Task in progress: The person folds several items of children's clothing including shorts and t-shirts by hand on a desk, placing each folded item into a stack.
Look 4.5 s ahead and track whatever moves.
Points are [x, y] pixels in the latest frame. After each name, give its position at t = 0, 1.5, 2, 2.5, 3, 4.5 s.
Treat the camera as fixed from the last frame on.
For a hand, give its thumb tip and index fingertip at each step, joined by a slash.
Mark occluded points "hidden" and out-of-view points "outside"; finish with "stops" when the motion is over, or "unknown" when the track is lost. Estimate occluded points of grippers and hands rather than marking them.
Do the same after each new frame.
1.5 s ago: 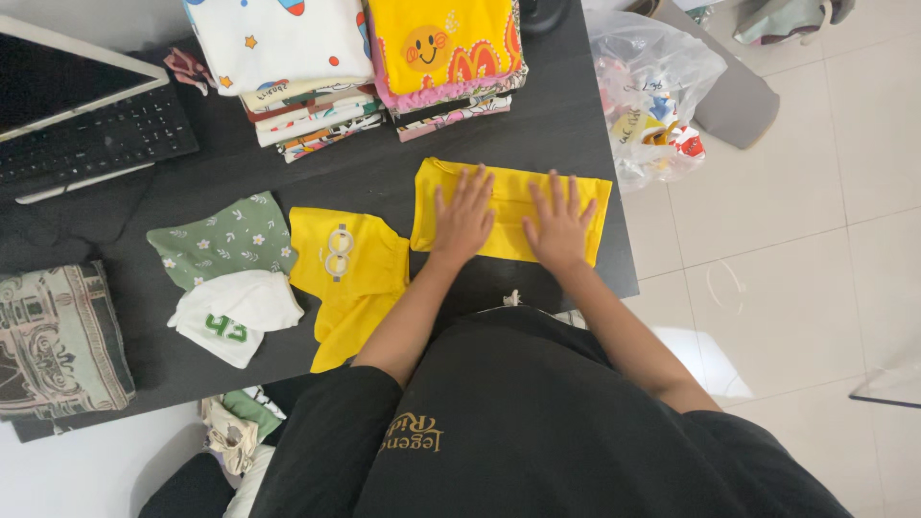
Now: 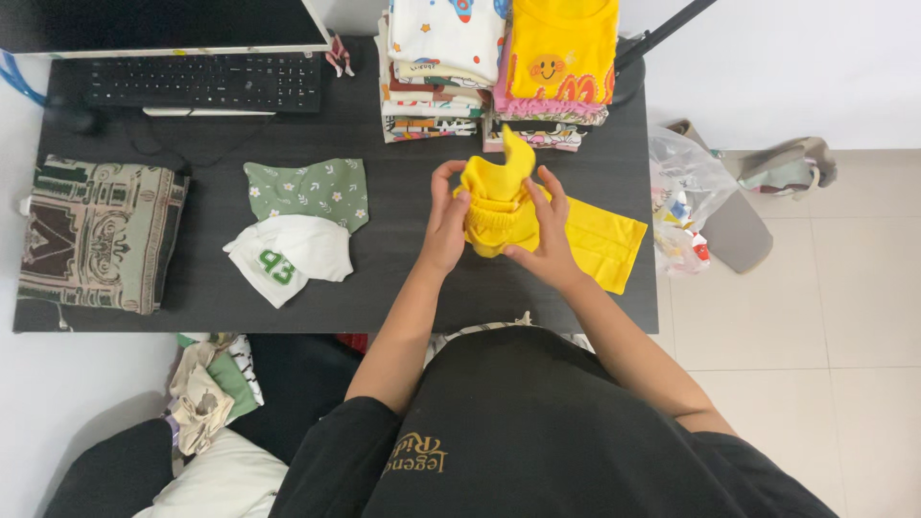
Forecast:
yellow Minion t-shirt: [583, 242] [583, 242] [583, 242] [583, 242] [583, 242] [615, 237]
yellow shorts: [498, 201] [654, 226] [600, 237] [576, 248] [595, 244] hidden
left hand: [464, 192]/[464, 167] [664, 232]/[684, 202] [564, 189]/[554, 172] [531, 225]/[524, 196] [553, 224]/[554, 197] [573, 276]/[576, 255]
right hand: [501, 248]/[529, 182] [631, 247]/[643, 209] [672, 255]/[684, 242] [624, 263]/[641, 262] [635, 264]/[646, 268] [599, 250]/[629, 223]

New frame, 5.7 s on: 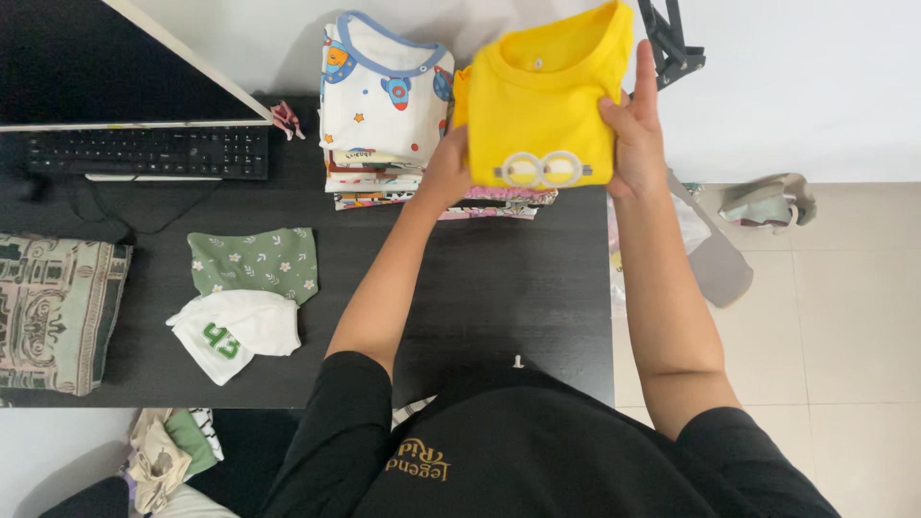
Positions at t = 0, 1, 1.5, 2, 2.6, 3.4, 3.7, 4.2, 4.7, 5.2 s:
yellow Minion t-shirt: [544, 108] [526, 118] [446, 172] [372, 211] [344, 288] [277, 398] [299, 344] [459, 245] [524, 119] [523, 146]
yellow smiley sun t-shirt: [460, 98] [460, 98] [460, 98] [498, 132] [480, 134] [288, 230] [308, 230] [328, 218] stops
left hand: [486, 153]/[492, 118] [423, 130]/[491, 135] [423, 195]/[437, 170] [339, 235]/[352, 206] [317, 310]/[325, 282] [261, 425]/[260, 398] [277, 372]/[279, 344] [405, 241]/[399, 211] [475, 122]/[480, 79] [414, 210]/[403, 188]
right hand: [600, 105]/[642, 43] [584, 109]/[586, 66] [557, 140]/[563, 140] [535, 162]/[542, 160] [529, 160]/[542, 106] [312, 251]/[309, 208] [339, 259]/[347, 229] [505, 236]/[502, 200] [565, 120]/[600, 92] [555, 207]/[554, 203]

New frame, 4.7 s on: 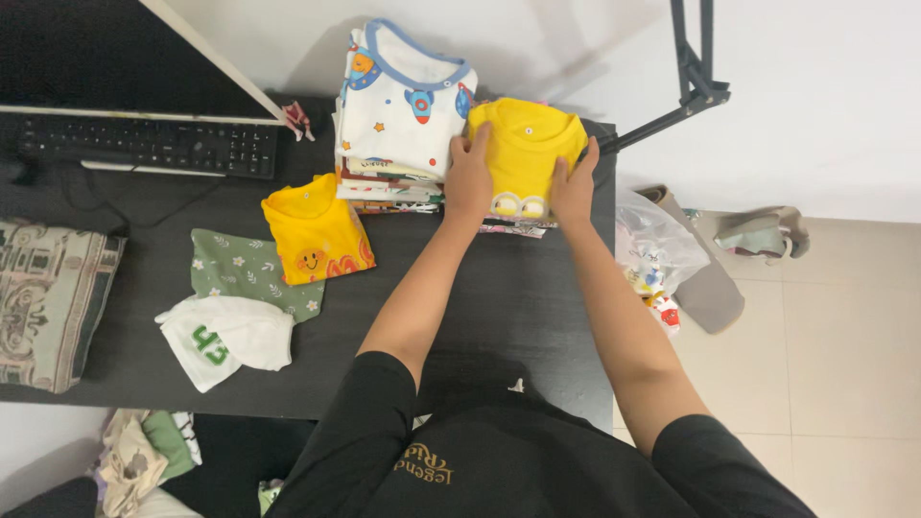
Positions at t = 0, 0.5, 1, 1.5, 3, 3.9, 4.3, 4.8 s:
yellow Minion t-shirt: [524, 158] [522, 183] stops
white shorts with green number: [224, 338] [224, 338] [232, 336] [332, 392] [492, 328] [549, 146] [540, 170] [540, 170]
left hand: [479, 158]/[487, 121] [416, 235]/[407, 214] [266, 379]/[239, 354] [301, 417]/[305, 402] [489, 311]/[484, 278] [529, 158]/[491, 118] [481, 205]/[457, 180] [474, 363]/[462, 328]
right hand: [561, 162]/[594, 140] [547, 241]/[546, 237] [366, 387]/[356, 382] [325, 407]/[319, 353] [535, 382]/[532, 395] [610, 156]/[626, 128] [602, 199]/[625, 186] [465, 341]/[450, 319]

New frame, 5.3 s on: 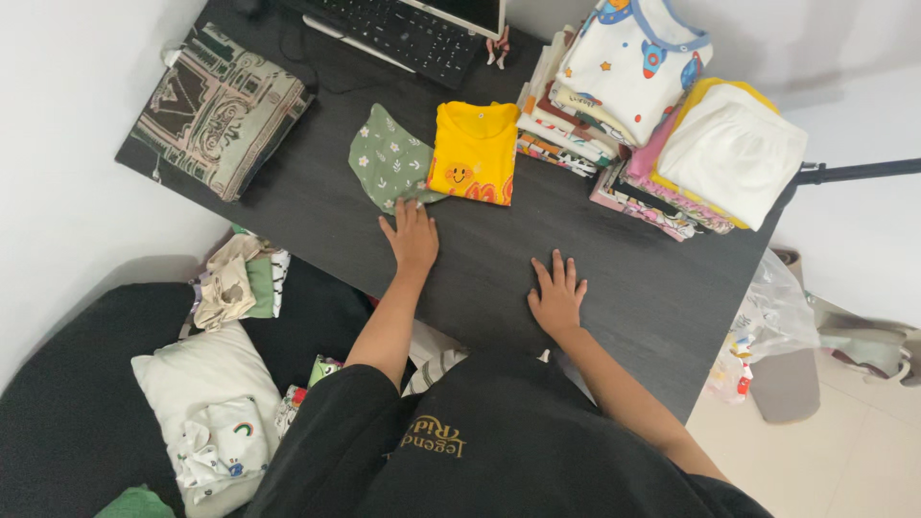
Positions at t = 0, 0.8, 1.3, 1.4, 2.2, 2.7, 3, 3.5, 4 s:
green floral shorts: [391, 161] [518, 246] [595, 263] [592, 292] [589, 317] [715, 253] [692, 279] [651, 289] [603, 298]
left hand: [433, 220]/[420, 204] [485, 209]/[494, 202] [508, 299]/[504, 296] [506, 313]/[490, 312] [621, 267]/[608, 250] [736, 283]/[759, 268] [745, 299]/[769, 236] [649, 294]/[680, 286] [590, 322]/[597, 303]
right hand: [533, 295]/[534, 260] [521, 282]/[543, 248] [684, 328]/[694, 329] [667, 353]/[670, 347] [659, 284]/[683, 278] [754, 298]/[787, 280] [754, 299]/[783, 289] [697, 332]/[716, 323] [626, 348]/[639, 336]

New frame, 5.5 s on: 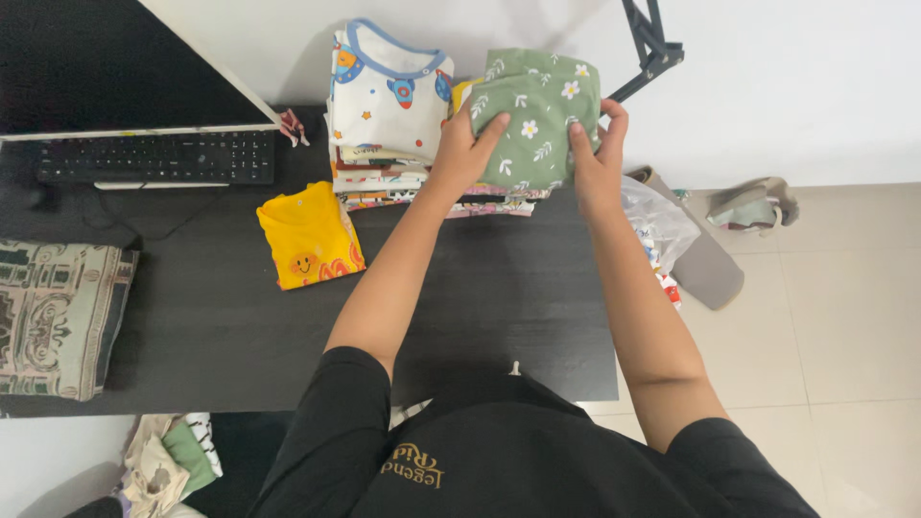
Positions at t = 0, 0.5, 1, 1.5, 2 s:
green floral shorts: [534, 121] [499, 133] [508, 128] stops
left hand: [506, 118]/[497, 93] [463, 117]/[440, 101] [462, 155]/[435, 125] [473, 338]/[458, 307] [456, 455]/[443, 434]
right hand: [575, 129]/[594, 106] [543, 122]/[563, 97] [555, 164]/[590, 142] [501, 323]/[526, 288] [504, 435]/[499, 404]

